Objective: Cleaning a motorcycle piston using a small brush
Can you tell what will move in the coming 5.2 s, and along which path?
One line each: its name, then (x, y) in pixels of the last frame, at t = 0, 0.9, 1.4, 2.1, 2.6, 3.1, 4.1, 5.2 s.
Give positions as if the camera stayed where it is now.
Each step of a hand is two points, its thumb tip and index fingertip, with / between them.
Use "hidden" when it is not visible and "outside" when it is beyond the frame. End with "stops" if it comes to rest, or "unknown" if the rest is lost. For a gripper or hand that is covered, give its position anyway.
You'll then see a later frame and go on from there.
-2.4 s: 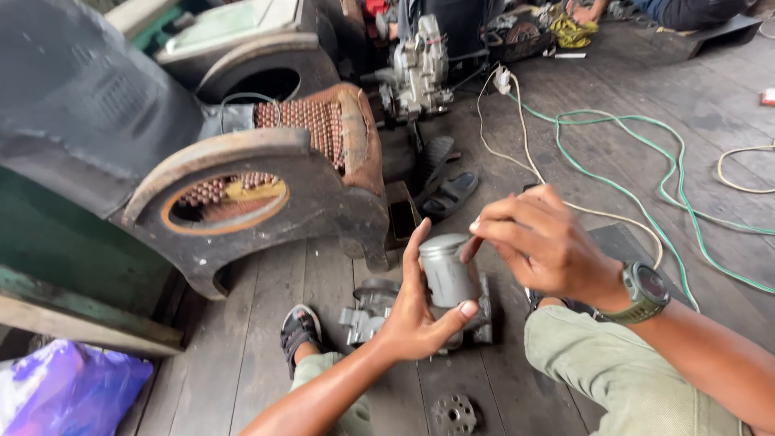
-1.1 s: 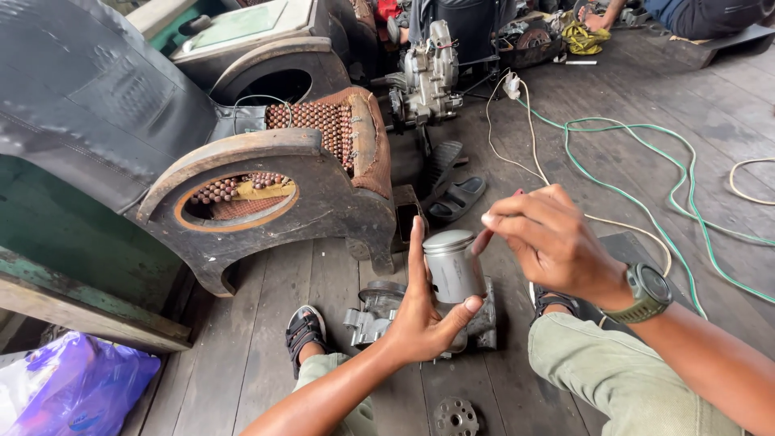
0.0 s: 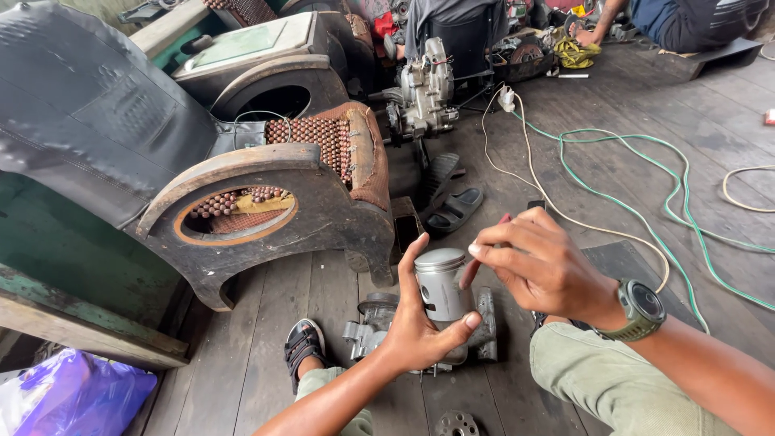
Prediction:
small red brush: (483, 252) (481, 257) (485, 244) (482, 246) (479, 251) (480, 251) (481, 259) (487, 236)
left hand: (472, 315)/(424, 238) (463, 312)/(425, 240) (465, 313)/(423, 240) (464, 311)/(420, 240) (446, 306)/(416, 239) (431, 296)/(415, 238) (436, 286)/(428, 233) (441, 286)/(434, 238)
right hand: (491, 263)/(476, 257) (491, 269)/(473, 260) (490, 255)/(478, 247) (488, 256)/(474, 248) (492, 261)/(473, 254) (492, 261)/(473, 253) (496, 270)/(472, 262) (490, 244)/(478, 237)

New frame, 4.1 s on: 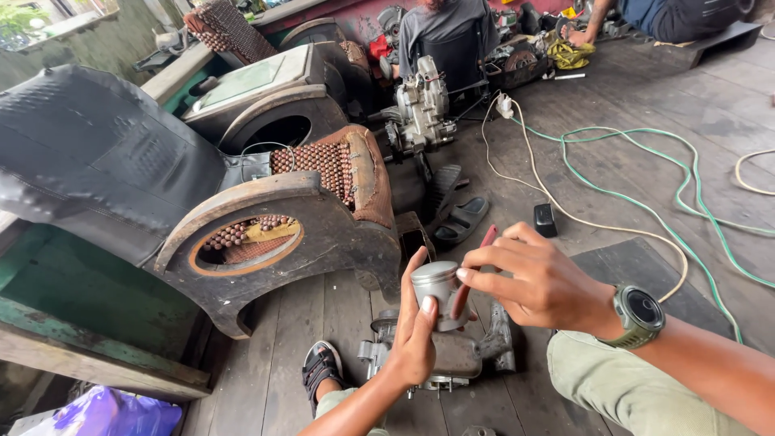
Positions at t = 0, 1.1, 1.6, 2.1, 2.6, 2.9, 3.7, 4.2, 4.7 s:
small red brush: (473, 272) (478, 249) (469, 263) (475, 260) (476, 249) (480, 250) (474, 267) (474, 261) (477, 251)
left hand: (433, 302)/(422, 251) (439, 301)/(430, 255) (433, 301)/(422, 253) (436, 303)/(423, 256) (435, 300)/(425, 254) (433, 301)/(422, 255) (421, 296)/(427, 251) (426, 293)/(434, 251) (429, 295)/(437, 260)
right hand: (491, 282)/(464, 276) (482, 257)/(468, 251) (482, 273)/(462, 266) (490, 270)/(463, 261) (481, 259)/(467, 252) (484, 262)/(471, 254) (492, 279)/(465, 273) (489, 268)/(463, 264) (491, 264)/(468, 253)

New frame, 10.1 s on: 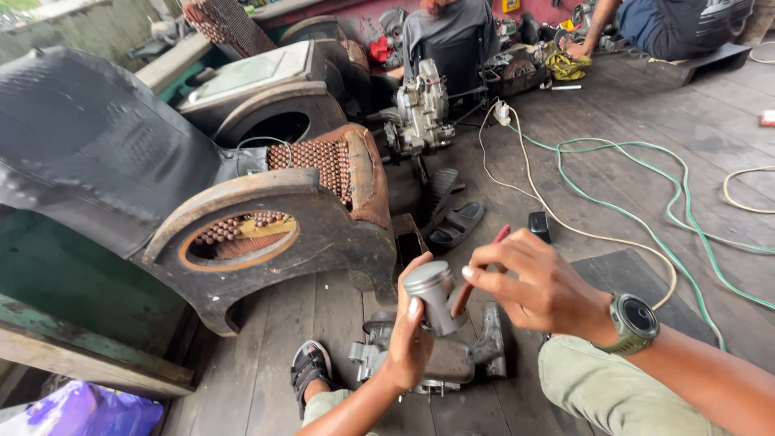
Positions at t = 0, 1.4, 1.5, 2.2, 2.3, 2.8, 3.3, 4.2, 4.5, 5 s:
right hand: (492, 285)/(469, 277) (495, 271)/(472, 261) (496, 282)/(469, 271) (497, 283)/(467, 275) (494, 273)/(474, 262) (498, 282)/(470, 274) (498, 289)/(469, 278) (495, 290)/(468, 279) (490, 287)/(467, 277) (487, 274)/(471, 265)

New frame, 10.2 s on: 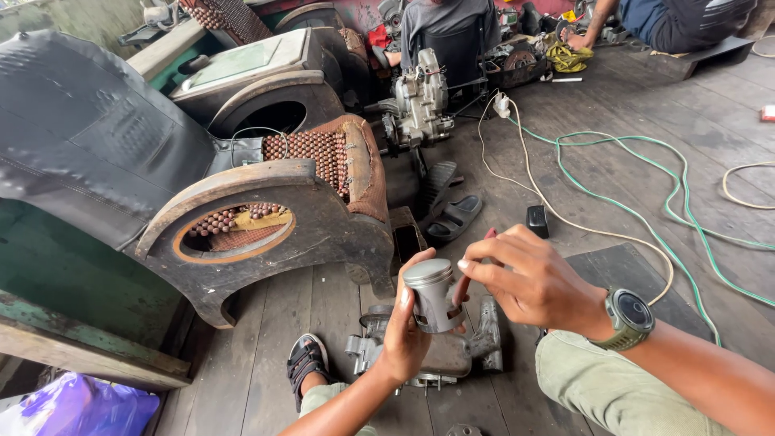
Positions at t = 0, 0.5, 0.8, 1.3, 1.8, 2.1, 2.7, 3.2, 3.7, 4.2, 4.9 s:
right hand: (484, 279)/(465, 269) (483, 271)/(467, 263) (483, 276)/(465, 266) (484, 268)/(468, 259) (488, 278)/(467, 269) (488, 280)/(467, 270) (486, 281)/(469, 270) (494, 266)/(472, 259) (493, 269)/(471, 257) (488, 279)/(469, 270) (492, 270)/(476, 259)

